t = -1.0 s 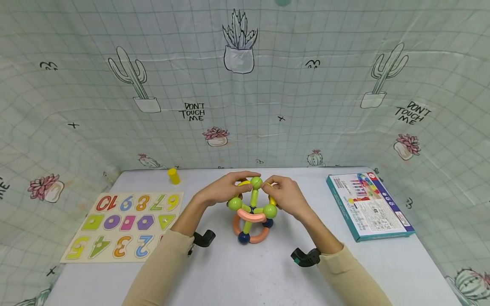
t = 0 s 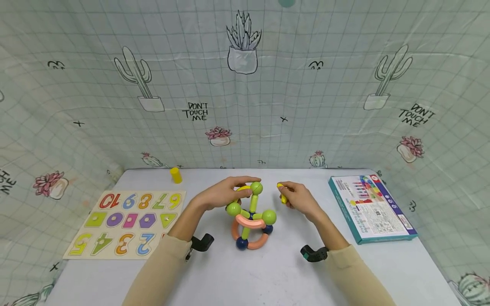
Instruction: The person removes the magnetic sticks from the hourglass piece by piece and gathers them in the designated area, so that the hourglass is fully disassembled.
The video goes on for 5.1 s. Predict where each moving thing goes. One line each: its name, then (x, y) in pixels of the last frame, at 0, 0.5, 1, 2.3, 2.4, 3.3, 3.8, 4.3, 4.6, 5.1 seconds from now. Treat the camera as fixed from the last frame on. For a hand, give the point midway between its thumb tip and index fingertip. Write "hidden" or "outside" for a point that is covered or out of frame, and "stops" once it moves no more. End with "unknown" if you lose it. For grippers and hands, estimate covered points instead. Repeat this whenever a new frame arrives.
magnetic stick-and-ball hourglass: (252, 218) (251, 228) (250, 228) (249, 227) (249, 227) (249, 229) (248, 230) (248, 231) stops
yellow curved magnetic stick: (283, 194) (276, 201) stops
green magnetic ball: (256, 188) (257, 197) (257, 197) (258, 197) (258, 197) (265, 191) (285, 200) (293, 227) (297, 244) (295, 247)
short green magnetic stick: (253, 203) (253, 212) stops
short green magnetic stick: (244, 213) (242, 222) (242, 222) (242, 221) (242, 221) (242, 222) (242, 222) (241, 223) (239, 222) (237, 222)
salmon curved magnetic stick: (250, 224) (245, 234) (245, 233) (245, 233) (245, 233) (245, 233) (245, 234) (243, 235) (239, 234) (237, 234)
left hand: (259, 185) (260, 196) (253, 195) (251, 196) (251, 196) (251, 196) (251, 198) (251, 198) (249, 197) (247, 196)
right hand: (280, 186) (276, 195) (277, 196) (257, 199) (257, 199) (264, 192) (284, 200) (293, 226) (296, 242) (295, 245)

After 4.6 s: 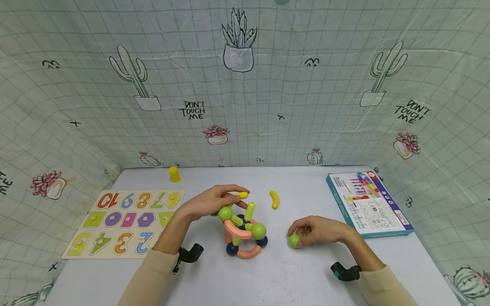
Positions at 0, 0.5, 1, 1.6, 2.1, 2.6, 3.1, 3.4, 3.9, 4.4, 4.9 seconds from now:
short green magnetic stick: (250, 212) (248, 212) (248, 211) (250, 209) (249, 208) (249, 208) (249, 209) (247, 210) (250, 206) (250, 205) (265, 195)
green magnetic ball: (225, 213) (223, 213) (223, 213) (225, 208) (225, 199) (225, 196) (225, 194) stops
short green magnetic stick: (237, 220) (235, 220) (235, 219) (236, 215) (235, 212) (235, 211) stops
salmon curved magnetic stick: (237, 232) (235, 231) (234, 231) (232, 226) (224, 222) stops
left hand: (246, 195) (244, 194) (242, 195) (245, 192) (237, 196) (237, 195) (241, 191) stops
right hand: (294, 239) (293, 242) (291, 234) (252, 190) (248, 191) (247, 191) (247, 192) (249, 198) (250, 210) (249, 209) (263, 196)

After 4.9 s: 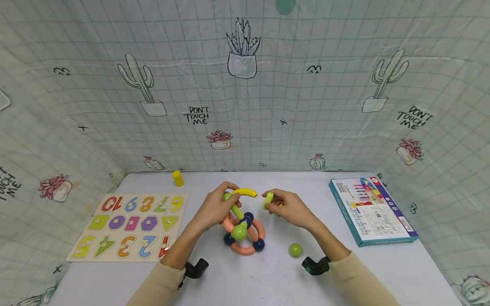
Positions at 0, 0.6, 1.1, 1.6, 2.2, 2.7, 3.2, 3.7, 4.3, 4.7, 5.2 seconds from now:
short green magnetic stick: (268, 200) (288, 225) stops
yellow curved magnetic stick: (244, 192) (241, 192) (241, 192) (240, 192) (240, 193) (236, 193) (237, 194) (239, 193) (241, 197) (246, 190) (268, 191)
right hand: (266, 200) (286, 220) (285, 222) (285, 219) (265, 194) (242, 190) (244, 192) (245, 191) (243, 195) (245, 190) (265, 183)

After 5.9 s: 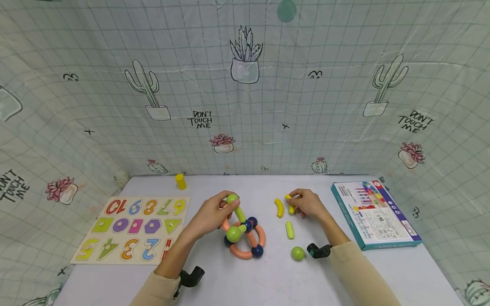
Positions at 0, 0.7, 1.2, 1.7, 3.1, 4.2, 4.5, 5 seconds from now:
yellow curved magnetic stick: (291, 204) (283, 208) stops
green magnetic ball: (232, 199) (233, 199) (233, 199) (234, 197) (238, 195) (243, 192) stops
salmon curved magnetic stick: (226, 224) (226, 225) (226, 225) (226, 222) (227, 206) (229, 203) stops
right hand: (289, 198) (284, 202) (283, 201) (267, 193) (240, 195) (243, 193) stops

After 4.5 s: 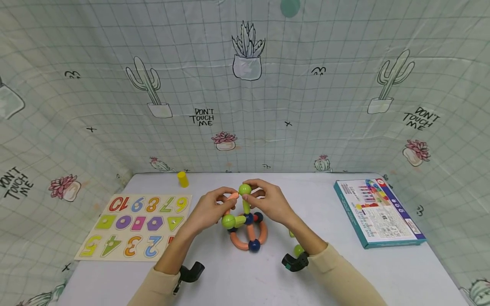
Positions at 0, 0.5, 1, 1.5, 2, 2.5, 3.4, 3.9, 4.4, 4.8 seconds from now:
green magnetic ball: (245, 190) (246, 187) (246, 185) (275, 190) (313, 231) (314, 251) stops
right hand: (245, 190) (246, 188) (247, 186) (275, 190) (313, 230) (315, 247) (314, 249) (314, 246) (311, 226) (255, 206)

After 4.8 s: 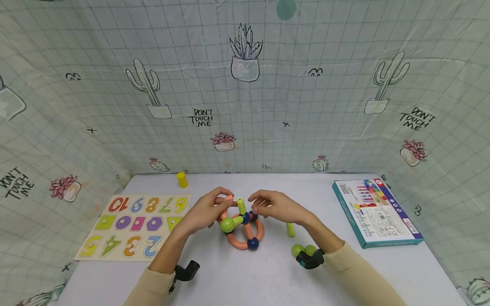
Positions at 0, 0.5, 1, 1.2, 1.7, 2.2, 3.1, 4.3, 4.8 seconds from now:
short green magnetic stick: (242, 207) (241, 205) (241, 203) (246, 196) (286, 196) (299, 224) (294, 228) stops
salmon curved magnetic stick: (226, 203) (227, 203) (227, 202) (228, 200) (230, 198) (228, 198) (229, 196) (248, 192) (254, 198)
left hand: (235, 197) (236, 196) (236, 196) (236, 196) (237, 196) (234, 197) (236, 194) (240, 199) (248, 200)
right hand: (254, 205) (242, 206) (242, 203) (248, 195) (285, 193) (297, 220) (295, 210) (252, 190) (257, 197)

